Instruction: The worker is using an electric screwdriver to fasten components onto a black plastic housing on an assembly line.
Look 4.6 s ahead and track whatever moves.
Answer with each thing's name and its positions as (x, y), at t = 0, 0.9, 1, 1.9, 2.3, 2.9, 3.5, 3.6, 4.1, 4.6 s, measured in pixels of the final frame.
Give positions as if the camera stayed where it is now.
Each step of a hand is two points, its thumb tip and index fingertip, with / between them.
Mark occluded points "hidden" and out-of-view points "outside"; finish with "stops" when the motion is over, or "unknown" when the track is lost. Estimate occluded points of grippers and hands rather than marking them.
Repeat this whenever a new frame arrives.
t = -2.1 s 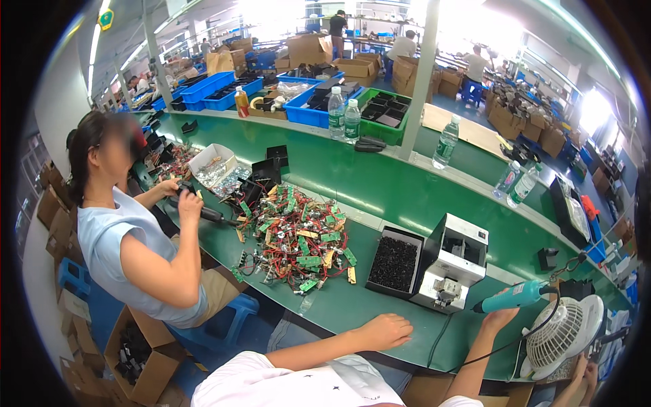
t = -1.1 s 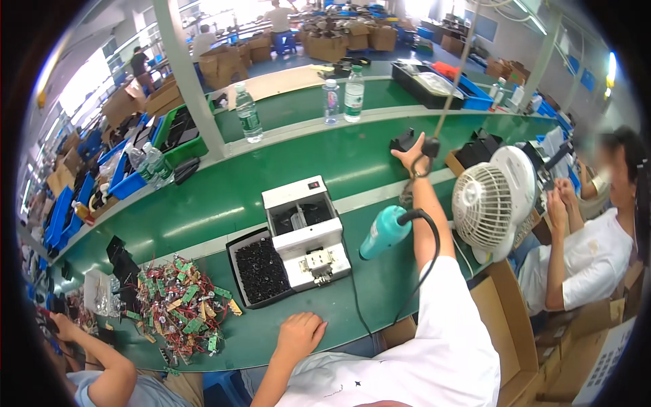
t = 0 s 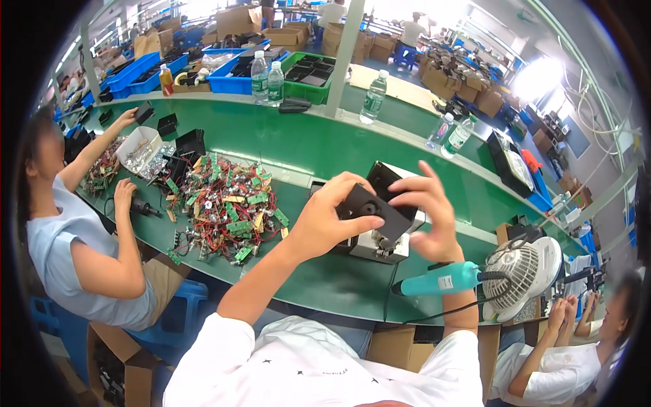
teal electric screwdriver: (439, 281) (439, 281) (439, 281) (441, 213) (445, 224) (425, 230) (460, 255) (460, 235) stops
black plastic housing: (376, 212) (397, 204) (396, 211) (362, 259) (359, 259) (359, 262) (335, 174) (325, 151) (255, 127) (255, 127)
black plastic housing: hidden hidden hidden hidden hidden hidden (494, 201) (494, 201) (468, 181) (416, 199)
left hand: (375, 226)/(373, 199) (374, 225)/(368, 228) (369, 233)/(362, 235) (346, 273)/(337, 275) (348, 273)/(338, 275) (353, 285)/(343, 272) (301, 165)/(298, 157) (301, 137)/(302, 142) (343, 137)/(342, 122) (404, 210)/(399, 178)
right hand: (411, 211)/(406, 202) (394, 225)/(390, 222) (417, 224)/(403, 219) (439, 224)/(418, 198) (446, 242)/(409, 210) (411, 253)/(380, 223) (472, 257)/(440, 243) (454, 223)/(447, 210) (460, 190)/(469, 188) (441, 172)/(411, 173)

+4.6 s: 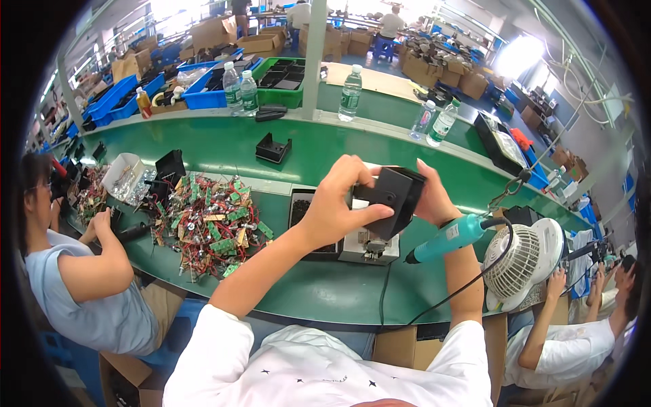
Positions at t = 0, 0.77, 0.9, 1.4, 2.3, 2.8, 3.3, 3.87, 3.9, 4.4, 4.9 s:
teal electric screwdriver: (448, 238) (448, 238) (448, 238) (438, 227) (425, 227) (391, 262) (451, 215) (420, 230) (420, 230) (421, 233) (431, 220)
black plastic housing: (392, 200) (332, 216) (318, 257) (342, 265) (341, 271) (339, 280) (290, 173) (331, 153) stops
left hand: (385, 212)/(377, 178) (328, 232)/(319, 226) (311, 277)/(300, 270) (334, 276)/(325, 274) (340, 280)/(326, 283) (347, 293)/(333, 270) (258, 159)/(263, 156) (309, 161)/(313, 149) (310, 183)/(317, 171) (322, 293)/(317, 293) (321, 296)/(318, 295)
right hand: (423, 167)/(391, 170) (403, 228)/(392, 219) (462, 243)/(437, 220) (433, 242)/(404, 200) (428, 249)/(372, 207) (379, 277)/(347, 240) (448, 224)/(458, 212) (459, 218)/(454, 207) (460, 217)/(454, 208) (437, 215)/(432, 211) (437, 214)/(429, 213)

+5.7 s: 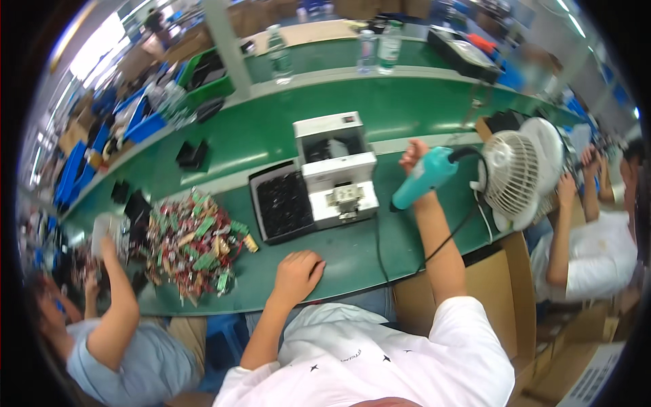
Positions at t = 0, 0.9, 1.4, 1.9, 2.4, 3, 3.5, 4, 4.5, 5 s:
teal electric screwdriver: (423, 177) (424, 162) (408, 159) (420, 173) stops
right hand: (415, 147)/(409, 140) (432, 168)/(412, 137) (406, 169)/(403, 134) (422, 145)/(414, 138) (414, 146)/(407, 141) (410, 148)/(403, 143) (408, 148)/(400, 144) (402, 156)/(394, 147) (435, 93)/(435, 89) (483, 93)/(479, 89)

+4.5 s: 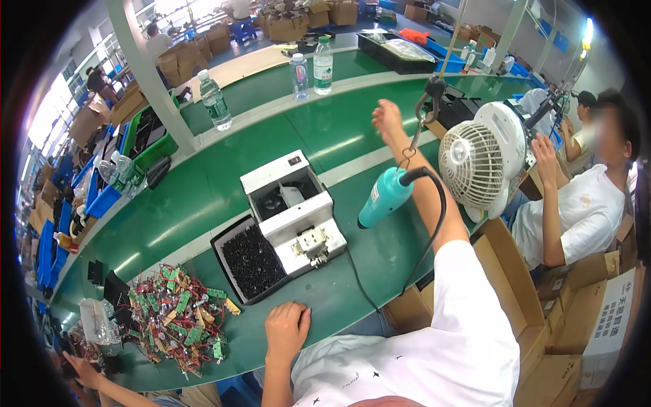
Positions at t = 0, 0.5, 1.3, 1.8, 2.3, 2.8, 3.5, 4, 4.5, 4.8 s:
teal electric screwdriver: (386, 196) (386, 196) (386, 196) (386, 196) (386, 196) (392, 215) (355, 190) (367, 211) (360, 226) (392, 227)
black plastic housing: hidden (426, 100) (271, 247) (258, 251) (263, 252) (311, 301) (313, 302) (308, 301) stops
left hand: (307, 311)/(304, 311) (303, 313)/(302, 314) (277, 270)/(278, 259) (218, 265)/(233, 255) (270, 283)/(280, 291) (305, 315)/(299, 322) (310, 310)/(301, 316) (308, 306)/(300, 314) (319, 313)/(300, 313) (324, 307)/(291, 302)
right hand: (384, 101)/(384, 98) (433, 89)/(428, 85) (291, 229)/(268, 214) (299, 277)/(287, 251) (298, 267)/(287, 246) (408, 240)/(391, 193) (365, 215)/(307, 184) (382, 216)/(288, 217) (343, 256)/(267, 260) (372, 241)/(296, 250)

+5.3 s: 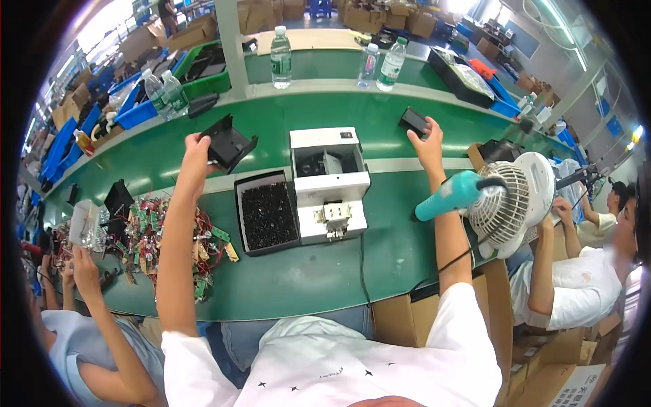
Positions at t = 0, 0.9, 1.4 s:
black plastic housing: (228, 143) (189, 166) (189, 166)
black plastic housing: (414, 122) (362, 160) (264, 205)
left hand: (205, 146)/(202, 139) (338, 190)/(337, 140) (282, 225)/(263, 213)
right hand: (411, 133)/(421, 121) (382, 123)/(358, 140) (312, 235)/(302, 215)

